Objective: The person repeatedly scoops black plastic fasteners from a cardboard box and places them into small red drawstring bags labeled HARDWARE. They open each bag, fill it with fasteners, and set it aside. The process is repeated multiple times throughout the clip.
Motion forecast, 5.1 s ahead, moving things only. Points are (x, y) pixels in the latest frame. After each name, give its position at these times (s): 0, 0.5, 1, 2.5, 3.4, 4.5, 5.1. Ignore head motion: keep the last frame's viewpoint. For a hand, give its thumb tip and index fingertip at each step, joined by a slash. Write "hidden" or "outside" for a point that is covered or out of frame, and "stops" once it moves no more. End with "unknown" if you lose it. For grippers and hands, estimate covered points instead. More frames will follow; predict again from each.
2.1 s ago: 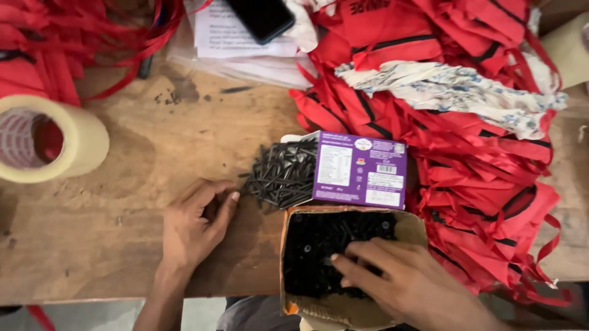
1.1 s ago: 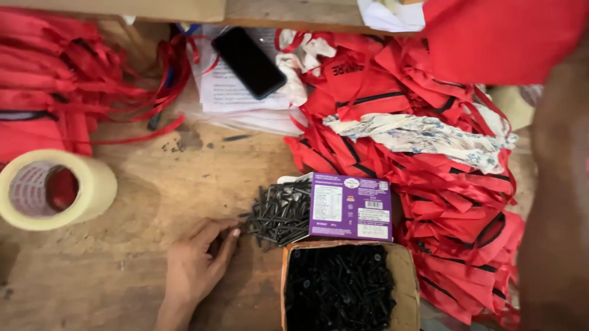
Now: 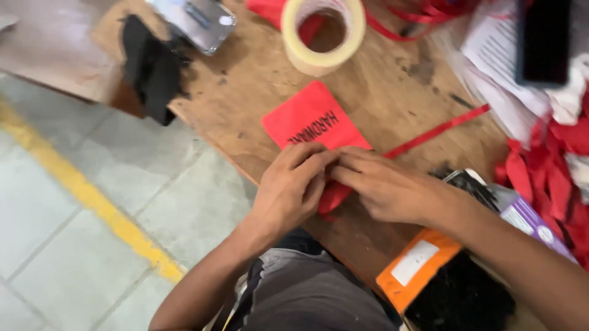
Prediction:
red HARDWARE drawstring bag: (318, 138) (318, 142) (321, 138) (334, 144) (296, 142) stops
left hand: (318, 175)/(330, 156) (344, 176)/(338, 167) (340, 181)/(335, 173) (320, 153)/(317, 151) (380, 137)/(386, 131) (367, 114)/(384, 115) (353, 111)/(375, 113)
right hand: (365, 191)/(333, 172) (441, 193)/(428, 171) (456, 187)/(450, 173) (376, 153)/(384, 139) (469, 282)/(460, 258) (429, 314)/(436, 262) (428, 328)/(421, 294)

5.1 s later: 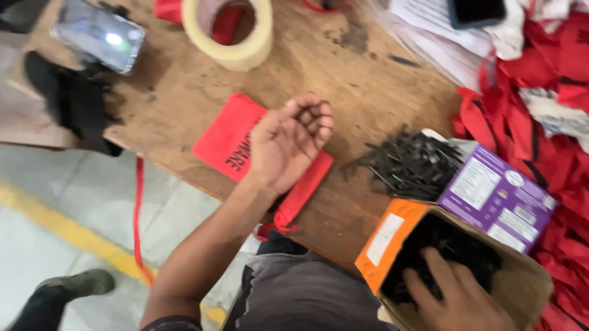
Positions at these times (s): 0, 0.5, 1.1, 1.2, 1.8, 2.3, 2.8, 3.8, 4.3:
left hand: (289, 105)/(313, 101) (291, 111)/(323, 104) (295, 101)/(338, 103) (295, 104)/(327, 101) (296, 101)/(327, 90) (296, 103)/(328, 94) (295, 101)/(327, 94) (295, 105)/(320, 99) (298, 105)/(327, 91)
right hand: (424, 301)/(411, 270) (493, 271)/(484, 259) (336, 121)/(326, 104) (331, 113)/(320, 95) (350, 107)/(338, 95) (349, 102)/(339, 89) (381, 108)/(367, 82) (326, 137)/(308, 98) (320, 123)/(315, 105)

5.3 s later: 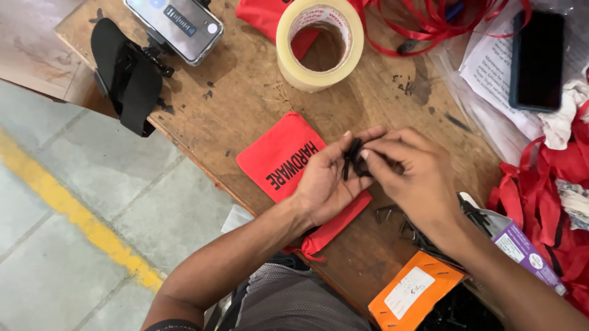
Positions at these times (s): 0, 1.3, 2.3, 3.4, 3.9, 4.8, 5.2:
red HARDWARE drawstring bag: (290, 165) (290, 165) (290, 165) (306, 169) (322, 170) (355, 174) (361, 197)
handful of black fasteners: (356, 157) (359, 158) (360, 155) (407, 196) (369, 204) hidden hidden
left hand: (346, 131)/(382, 129) (344, 129)/(382, 127) (343, 127)/(379, 126) (344, 207)/(340, 184) (354, 201)/(349, 193) (360, 182)/(352, 174) (352, 186)/(346, 183)
right hand: (370, 155)/(368, 141) (404, 196)/(368, 177) (396, 157)/(385, 134) (464, 178)/(401, 175) (414, 183)/(363, 184) (389, 231)/(368, 202) (334, 272)/(406, 178)

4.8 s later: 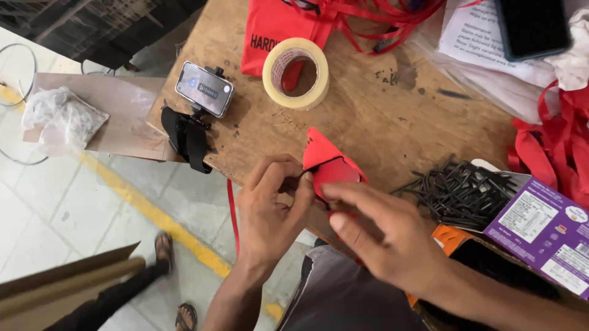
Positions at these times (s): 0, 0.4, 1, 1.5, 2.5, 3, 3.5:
red HARDWARE drawstring bag: (331, 170) (344, 188) (345, 127) (295, 63) outside (269, 14) (269, 14)
left hand: (309, 178)/(300, 172) (305, 182)/(300, 180) (300, 188)/(266, 142) (291, 173)/(258, 140) (293, 145)/(277, 121) (297, 144)/(287, 124) (325, 167)/(326, 154)
right hand: (342, 213)/(332, 192) (314, 257)/(349, 164) (324, 189)/(329, 165) (292, 62)/(260, 44) outside (504, 78)/outside (470, 318)/(455, 296)

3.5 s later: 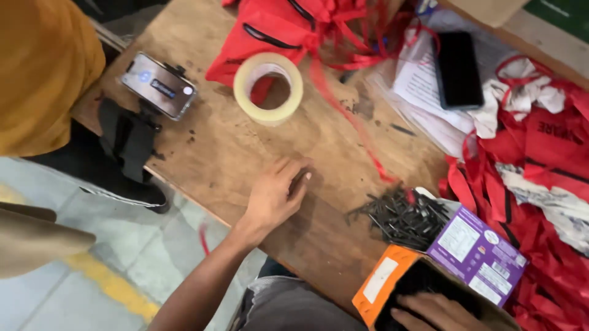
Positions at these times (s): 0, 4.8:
left hand: (307, 178)/(310, 165) (354, 196)/(357, 184)

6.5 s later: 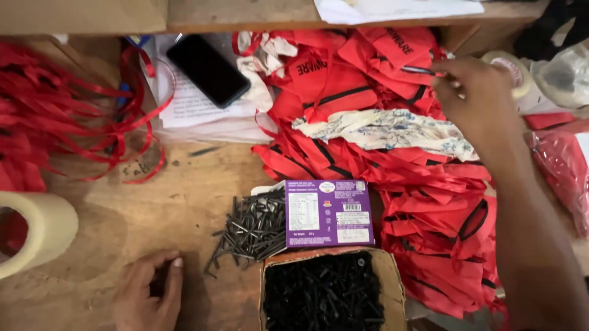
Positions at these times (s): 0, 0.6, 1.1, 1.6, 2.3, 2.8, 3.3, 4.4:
red HARDWARE drawstring bag: (391, 55) (391, 65) (472, 40) (284, 143) (68, 328) (104, 308) (99, 311) (100, 301)
left hand: (178, 261)/(172, 253) (179, 260)/(174, 252) (181, 259)/(176, 251) (189, 266)/(150, 227) outside (163, 317)/(151, 305) (143, 318)/(130, 318) (131, 303)/(122, 302)
right hand: (433, 83)/(433, 69) (419, 66)/(417, 61) (563, 5)/outside (272, 163)/(272, 132) (169, 305)/(119, 306) (240, 220)/(215, 217) (241, 199)/(231, 192) (174, 272)/(148, 257)

